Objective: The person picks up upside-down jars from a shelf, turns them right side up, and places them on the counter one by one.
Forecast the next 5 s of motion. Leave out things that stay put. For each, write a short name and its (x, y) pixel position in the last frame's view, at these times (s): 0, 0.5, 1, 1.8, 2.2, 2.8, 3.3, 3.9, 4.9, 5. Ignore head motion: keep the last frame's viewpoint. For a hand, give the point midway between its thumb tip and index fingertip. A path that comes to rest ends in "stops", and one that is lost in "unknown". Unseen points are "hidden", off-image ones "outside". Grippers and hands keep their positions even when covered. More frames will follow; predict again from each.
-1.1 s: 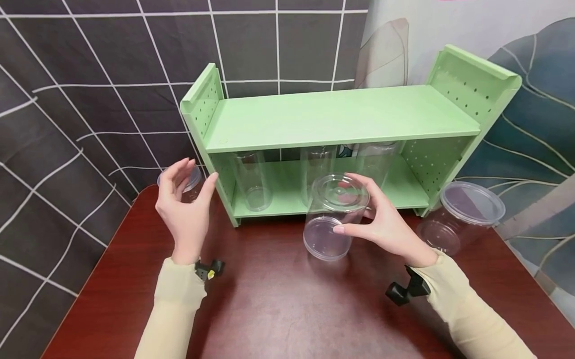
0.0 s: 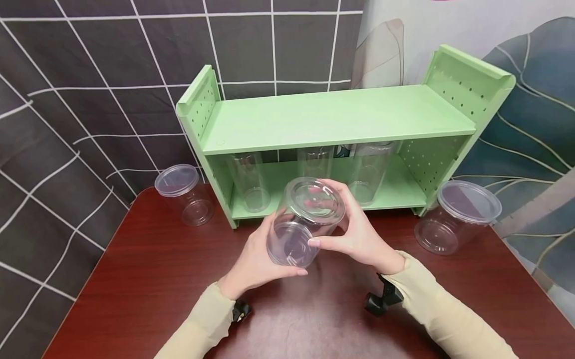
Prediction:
wide clear plastic jar with lid: (304, 223) (301, 219) (284, 218) (264, 222) (216, 217) (145, 213) (128, 214) (135, 209) (146, 202) (146, 202)
left hand: (300, 241) (288, 239) (265, 230) (239, 221) (191, 216) (124, 212) (112, 201) (119, 198) (113, 184) (110, 180)
right hand: (318, 212) (322, 212) (366, 188) (475, 134) stops

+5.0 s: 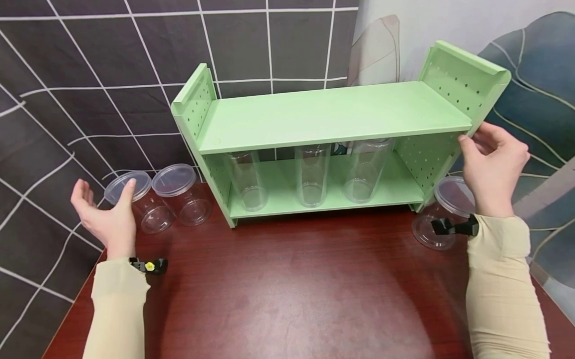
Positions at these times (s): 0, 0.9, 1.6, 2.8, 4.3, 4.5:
tall clear plastic jar with lid: (366, 172) (366, 172) (366, 172) (366, 172) (372, 177) (372, 184)
left hand: (106, 181) (159, 172) (244, 189) (377, 212) (368, 196) (365, 204)

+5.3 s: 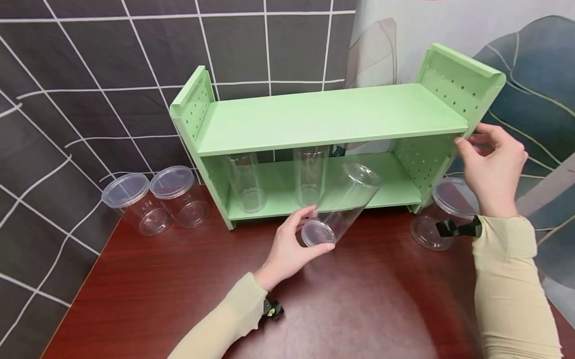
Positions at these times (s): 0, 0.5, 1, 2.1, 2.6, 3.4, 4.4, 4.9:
tall clear plastic jar with lid: (341, 205) (328, 211) (329, 215) (319, 243) (333, 230) (375, 216) (401, 215) (402, 216)
left hand: (329, 226) (311, 231) (309, 232) (321, 249) (253, 196) (214, 169) (209, 166) (208, 167)
right hand: (470, 129) (476, 127) (366, 190) (334, 241) (340, 238) (374, 224) (402, 232) (408, 216)

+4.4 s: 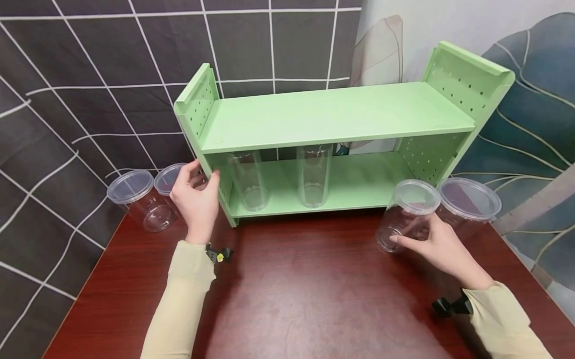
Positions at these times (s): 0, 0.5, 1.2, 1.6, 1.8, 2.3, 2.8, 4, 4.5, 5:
tall clear plastic jar with lid: (314, 176) (314, 176) (314, 176) (314, 176) (314, 176) (314, 176) (314, 176) (317, 175) (322, 181) (323, 185)
right hand: (406, 232) (412, 216) (443, 183) (416, 184) (395, 188) (348, 195) (329, 188) (321, 182) (327, 189) (327, 198)

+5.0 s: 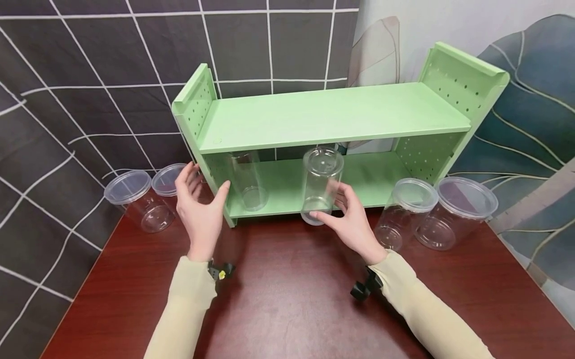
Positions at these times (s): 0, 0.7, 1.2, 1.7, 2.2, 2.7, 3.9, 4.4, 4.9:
tall clear plastic jar with lid: (321, 184) (316, 193) (299, 202) (289, 196) (268, 182) (242, 182) (137, 208) (126, 218) (132, 227)
left hand: (212, 172) (273, 214) (292, 228) (281, 222) (253, 209) (218, 204) (120, 196) (108, 202) (114, 216)
right hand: (325, 197) (315, 211) (303, 232) (304, 210) (365, 181) (472, 142) (468, 134) stops

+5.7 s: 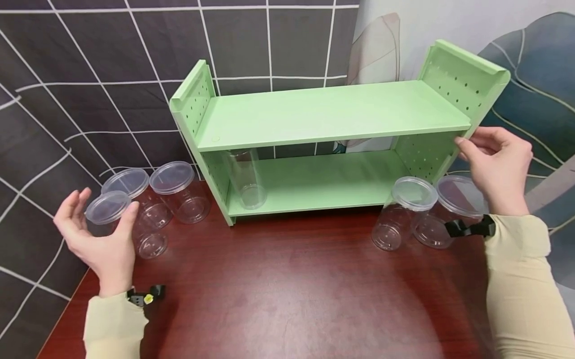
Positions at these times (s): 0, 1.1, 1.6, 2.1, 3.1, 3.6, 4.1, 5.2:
tall clear plastic jar with lid: (248, 178) (248, 178) (248, 178) (248, 178) (252, 180) (253, 180) (255, 183) (274, 201)
left hand: (105, 197) (203, 198) (232, 194) (244, 186) (249, 171) (248, 170) (251, 179) (273, 208)
right hand: (468, 134) (467, 135) (467, 135) (467, 135) (468, 134) (468, 134) (476, 131) (401, 163)

